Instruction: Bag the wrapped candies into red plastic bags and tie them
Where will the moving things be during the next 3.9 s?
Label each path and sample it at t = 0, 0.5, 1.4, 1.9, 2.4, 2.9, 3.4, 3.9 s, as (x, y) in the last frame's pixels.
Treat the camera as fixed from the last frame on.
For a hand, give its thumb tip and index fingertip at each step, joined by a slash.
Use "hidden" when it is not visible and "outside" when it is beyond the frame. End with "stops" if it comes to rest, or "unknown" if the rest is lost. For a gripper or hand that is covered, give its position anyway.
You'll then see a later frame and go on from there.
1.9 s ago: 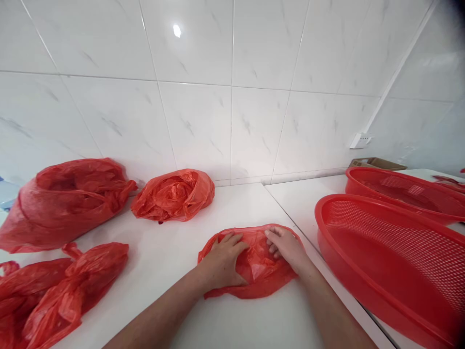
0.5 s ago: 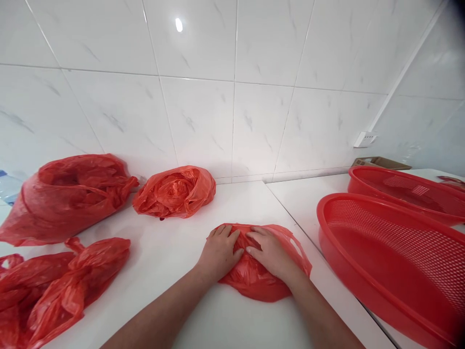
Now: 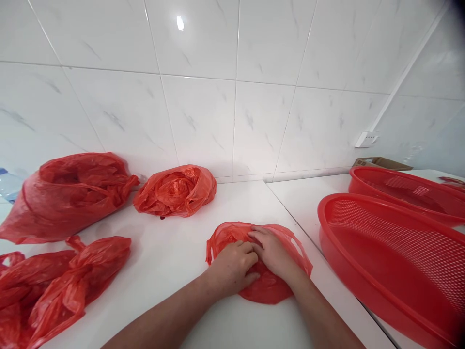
red plastic bag: (259, 264) (259, 267) (260, 265) (260, 262) (258, 262) (258, 262) (255, 252) (238, 243)
red plastic colander basket: (399, 267) (399, 267) (399, 267) (399, 267) (399, 267) (399, 267) (399, 267) (401, 253)
left hand: (255, 272)/(252, 271) (254, 281)/(249, 284) (260, 273)/(259, 280) (264, 276)/(266, 283) (263, 287)/(276, 278) (262, 288)/(273, 281) (262, 281)/(278, 274) (255, 262)/(265, 256)
right hand: (254, 242)/(246, 234) (254, 244)/(246, 233) (254, 243)/(246, 234) (260, 231)/(252, 231) (258, 235)/(254, 240) (257, 238)/(253, 242) (350, 279)/(345, 254) outside

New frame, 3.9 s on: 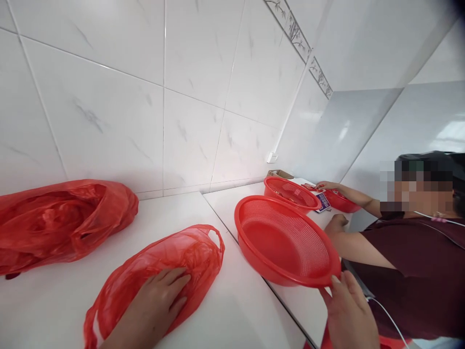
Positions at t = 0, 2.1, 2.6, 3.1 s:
red plastic colander basket: (285, 242) (250, 205) stops
red plastic colander basket: (291, 193) hidden hidden (225, 220)

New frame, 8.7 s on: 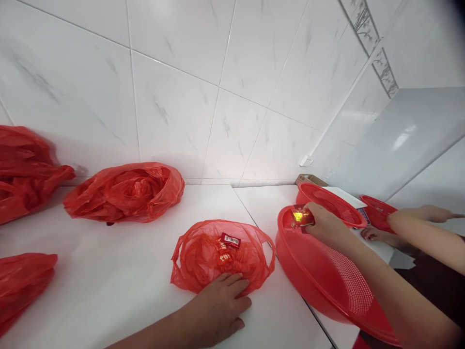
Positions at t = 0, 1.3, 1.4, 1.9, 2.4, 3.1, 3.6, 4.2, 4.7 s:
red plastic bag: (222, 257) (217, 254) (218, 254) (218, 253) (219, 253) (216, 250) (219, 247) (222, 249) (230, 239)
left hand: (244, 327)/(248, 310) (242, 329)/(250, 299) (242, 327)/(250, 303) (196, 264)/(207, 246) (190, 263)/(188, 234) (181, 255)/(181, 233) (186, 244)/(175, 229) (175, 237)/(168, 230) (203, 202)/(199, 189)

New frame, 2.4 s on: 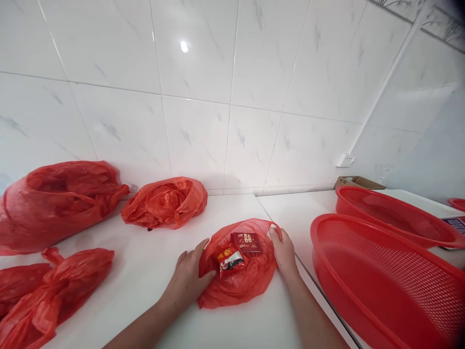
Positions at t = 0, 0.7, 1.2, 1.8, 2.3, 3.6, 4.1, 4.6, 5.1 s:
red plastic bag: (238, 264) (236, 260) (237, 256) (239, 258) (245, 247) (254, 283) (250, 279) (248, 284) (247, 282)
left hand: (210, 270)/(208, 241) (201, 261)/(202, 239) (203, 249)/(196, 235) (194, 242)/(190, 235) (213, 208)/(210, 197) (251, 239)/(261, 227) (240, 249)/(246, 245) (237, 253)/(246, 246) (232, 250)/(237, 252)
right hand: (271, 230)/(269, 232) (270, 237)/(268, 236) (278, 232)/(275, 230) (296, 224)/(289, 224) (294, 223)/(292, 223) (248, 242)/(246, 248) (252, 241)/(245, 231) (249, 239)/(250, 256) (246, 249)/(244, 250)

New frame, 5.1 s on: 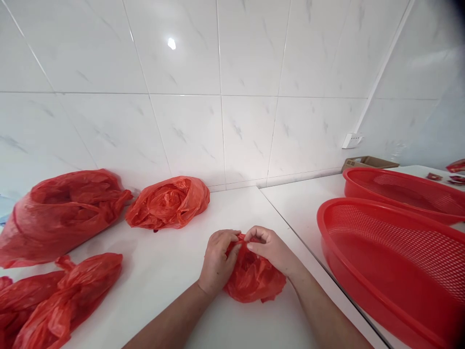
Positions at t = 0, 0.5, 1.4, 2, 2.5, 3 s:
red plastic bag: (253, 274) (253, 271) (253, 245) (246, 262) (170, 271) (68, 283)
left hand: (236, 244)/(241, 246) (237, 247)/(244, 248) (225, 233)/(221, 223) (241, 257)/(245, 247) unknown
right hand: (249, 242)/(247, 243) (255, 234)/(246, 232) (283, 222)/(280, 217) (241, 253)/(237, 238) (254, 233)/(253, 228) (253, 236)/(250, 236)

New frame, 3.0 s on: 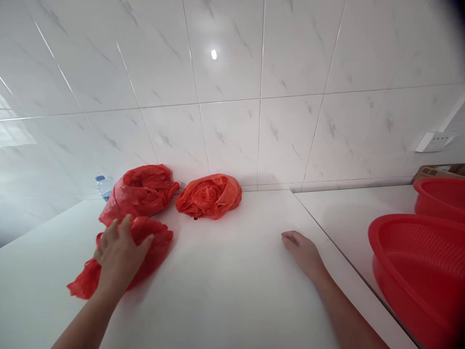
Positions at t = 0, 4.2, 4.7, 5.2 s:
red plastic colander basket: (443, 197) (268, 213) (295, 219) (346, 232)
left hand: (148, 233)/(132, 218) (243, 218)/(239, 202) (238, 216)/(238, 201) (218, 214)/(221, 208)
right hand: (285, 238)/(282, 237) (311, 252)/(310, 253) unknown

